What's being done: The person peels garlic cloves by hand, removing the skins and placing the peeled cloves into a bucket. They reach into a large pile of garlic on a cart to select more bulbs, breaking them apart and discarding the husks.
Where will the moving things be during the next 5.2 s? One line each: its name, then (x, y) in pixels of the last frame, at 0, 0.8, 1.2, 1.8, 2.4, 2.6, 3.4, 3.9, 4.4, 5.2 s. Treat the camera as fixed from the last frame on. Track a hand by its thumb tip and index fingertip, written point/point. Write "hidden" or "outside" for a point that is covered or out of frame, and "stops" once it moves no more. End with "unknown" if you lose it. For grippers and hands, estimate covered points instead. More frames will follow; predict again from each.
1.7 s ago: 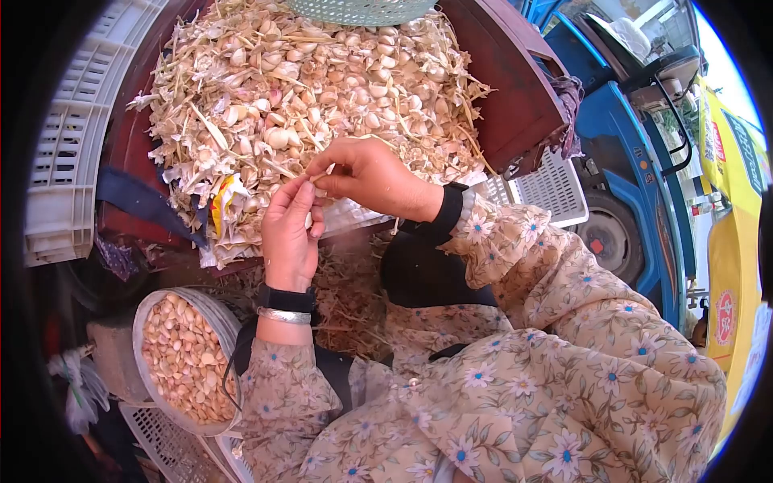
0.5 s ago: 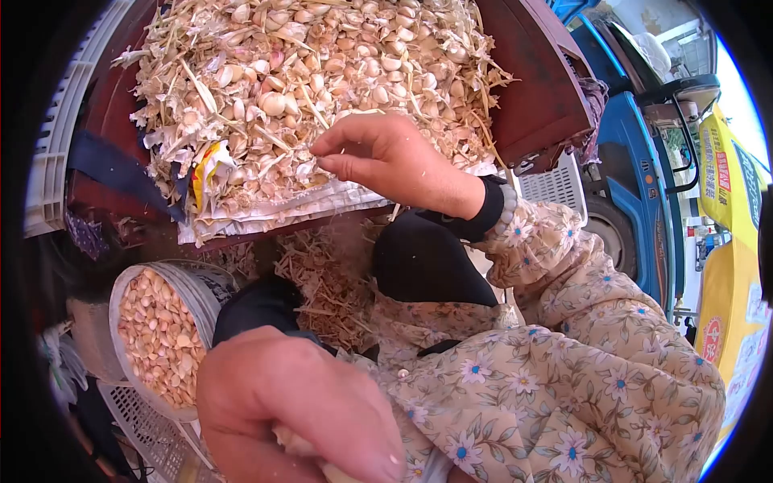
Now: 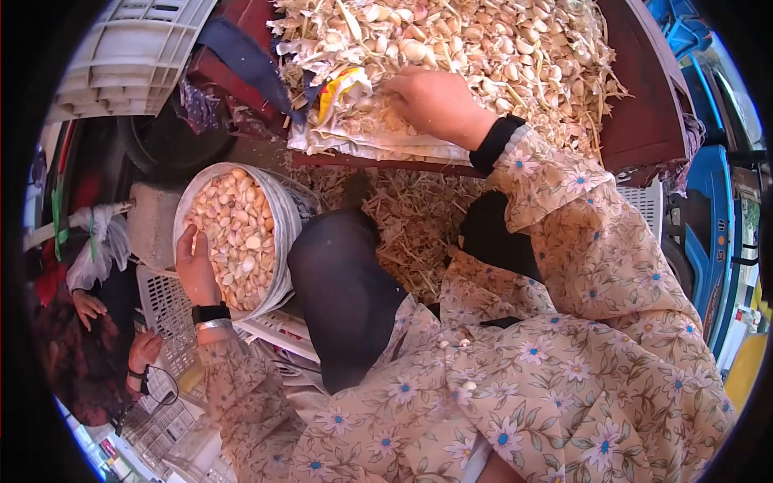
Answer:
papery garlic piece: hidden (481, 91) (468, 154) hidden hidden hidden hidden hidden hidden hidden
small white garlic clove: hidden hidden hidden hidden (415, 103) (429, 115) (513, 219) hidden hidden hidden
left hand: (198, 234)/(193, 226) (369, 170)/(363, 146) (481, 175)/(462, 144) (405, 110)/(400, 92) (415, 107)/(413, 88) (422, 117)/(418, 97) (510, 224)/(505, 198) unknown
right hand: (398, 98)/(394, 93) (479, 96)/(484, 109) (478, 152)/(470, 149) (427, 115)/(429, 104) (501, 138)/(494, 129) (473, 164)/(466, 142) (536, 235)/(525, 226) (555, 133)/(554, 118) (496, 184)/(489, 174) (515, 117)/(513, 109)

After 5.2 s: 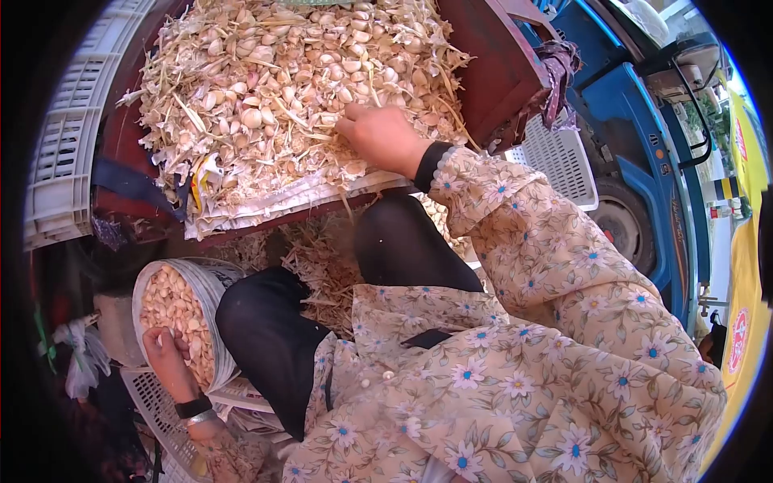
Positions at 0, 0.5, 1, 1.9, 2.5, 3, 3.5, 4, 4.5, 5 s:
small white garlic clove: hidden hidden hidden hidden hidden (292, 165) (323, 216) hidden hidden hidden
left hand: (167, 329)/(167, 325) (304, 165)/(303, 154) (356, 141)/(358, 124) (352, 140)/(354, 133) (352, 141)/(337, 132) (300, 174)/(291, 163) (329, 226)/(317, 197) outside outside outside
right hand: (357, 138)/(352, 131) (357, 132)/(355, 127) (398, 140)/(400, 132) (379, 144)/(366, 133) (375, 148)/(363, 138) (382, 128)/(381, 124) (364, 156)/(351, 147) (392, 150)/(323, 190) (422, 144)/(327, 184) (412, 151)/(324, 188)

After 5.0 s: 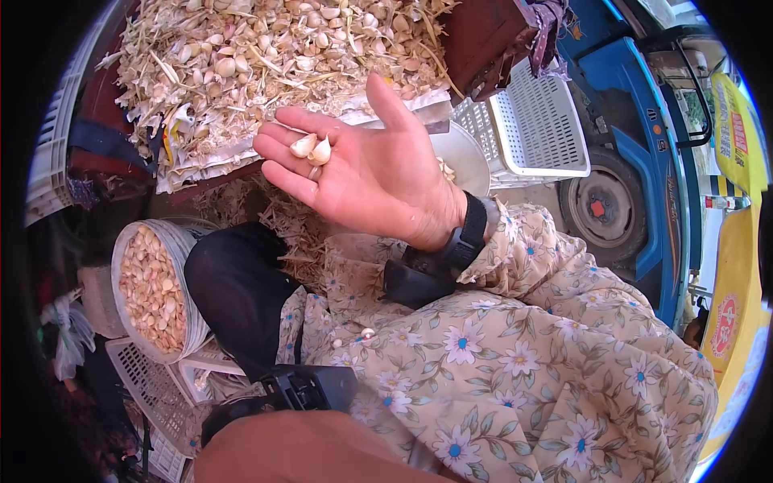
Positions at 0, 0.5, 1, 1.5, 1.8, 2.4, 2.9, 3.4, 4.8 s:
pair of garlic cloves: (312, 149) (274, 223) (247, 217) hidden hidden hidden hidden hidden hidden
slim white garlic clove: hidden hidden hidden hidden hidden (177, 274) (418, 190) hidden hidden
left hand: outside outside (152, 363)/(154, 337) (164, 320)/(155, 315) (168, 291)/(163, 279) (183, 287)/(174, 279) (310, 250)/(305, 236) (174, 293)/(171, 286) (138, 293)/(135, 288)
right hand: (380, 75)/(281, 114) (296, 146)/(244, 196) (237, 169)/(228, 197) (151, 257)/(151, 258) (264, 206)/(253, 221) (258, 277)/(237, 250) (417, 199)/(409, 188) (389, 198)/(385, 169) (352, 224)/(337, 213)

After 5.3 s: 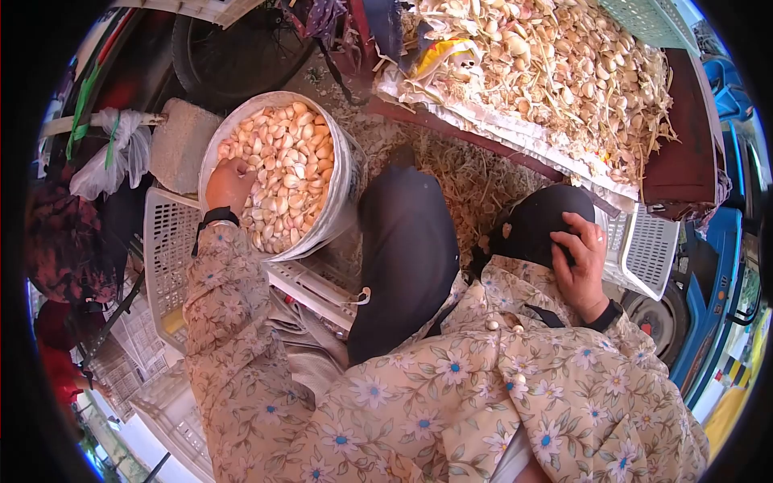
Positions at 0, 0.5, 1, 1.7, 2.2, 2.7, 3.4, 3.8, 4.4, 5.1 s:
large cream garlic clove: hidden hidden hidden hidden (528, 43) (531, 46) (573, 94) (569, 94) (604, 104) (606, 131)
left hand: (250, 175)/(244, 170) (257, 228)/(260, 212) (270, 246)/(269, 243) (276, 195)/(266, 183) (550, 54)/(548, 53) (519, 54)/(512, 53) (559, 88)/(561, 85) (550, 90)/(550, 87) (555, 82)/(562, 86) (612, 125)/(607, 120)
right hand: (561, 248)/(561, 237) (561, 249)/(560, 238) (561, 249)/(562, 239) (617, 138)/(618, 125) (538, 53)/(539, 45) (532, 60)/(539, 45) (582, 100)/(579, 85) (577, 93)/(572, 96) (617, 107)/(599, 88) (624, 111)/(614, 116)

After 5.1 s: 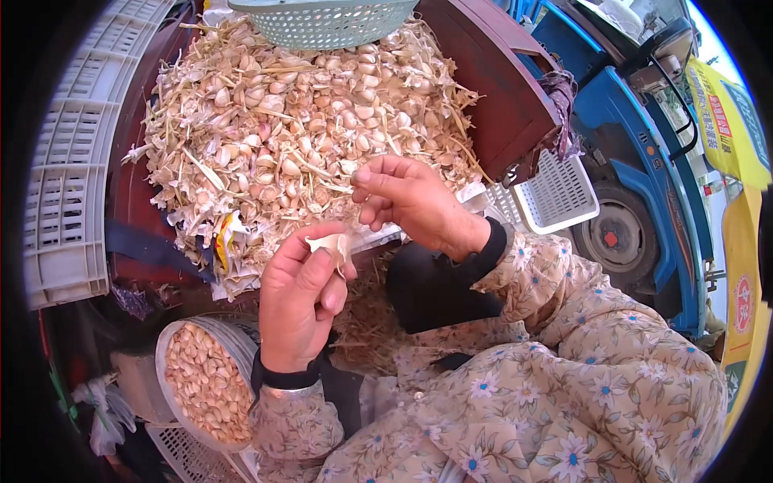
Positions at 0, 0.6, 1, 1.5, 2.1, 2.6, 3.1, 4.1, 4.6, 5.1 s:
large cream garlic clove: (330, 248) (332, 322) (336, 372) (343, 430) (346, 412) hidden hidden hidden hidden hidden
long tan garlic clove: hidden hidden hidden (345, 332) (344, 393) hidden hidden hidden hidden hidden
left hand: (320, 249)/(335, 222) outside outside (334, 441)/(329, 410) (344, 418)/(319, 370) unknown
right hand: (361, 173)/(361, 184) (287, 174)/(288, 163) (317, 208)/(317, 195) (361, 336)/(336, 317) (370, 405)/(357, 383) (309, 277)/(294, 252) (286, 187)/(287, 165) (328, 127)/(321, 121) (266, 123)/(262, 84) (299, 157)/(283, 151)

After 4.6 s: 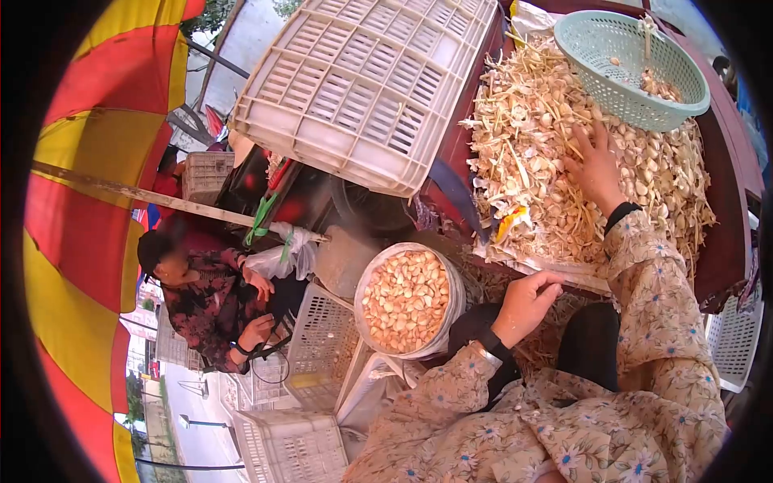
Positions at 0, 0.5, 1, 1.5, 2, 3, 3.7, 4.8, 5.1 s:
cream garlic clove: hidden hidden hidden (612, 208) (596, 223) (573, 250) hidden hidden (577, 260)
pinkish garlic clove: hidden hidden hidden hidden hidden hidden hidden (615, 254) (587, 241)
left hand: (558, 286)/(561, 280) (570, 288)/(574, 284) (542, 248)/(548, 245) (580, 223)/(589, 222) (574, 221)/(582, 219) (579, 231)/(585, 224) (613, 246)/(613, 234) (610, 250)/(615, 245) (582, 234)/(586, 230)
right hand: (573, 159)/(578, 128) (588, 199)/(579, 188) (594, 190)/(588, 173) (609, 217)/(602, 196) (594, 227)/(587, 210) (627, 230)/(629, 220) (611, 251)/(611, 242) (625, 239)/(620, 250) (600, 295)/(601, 277)

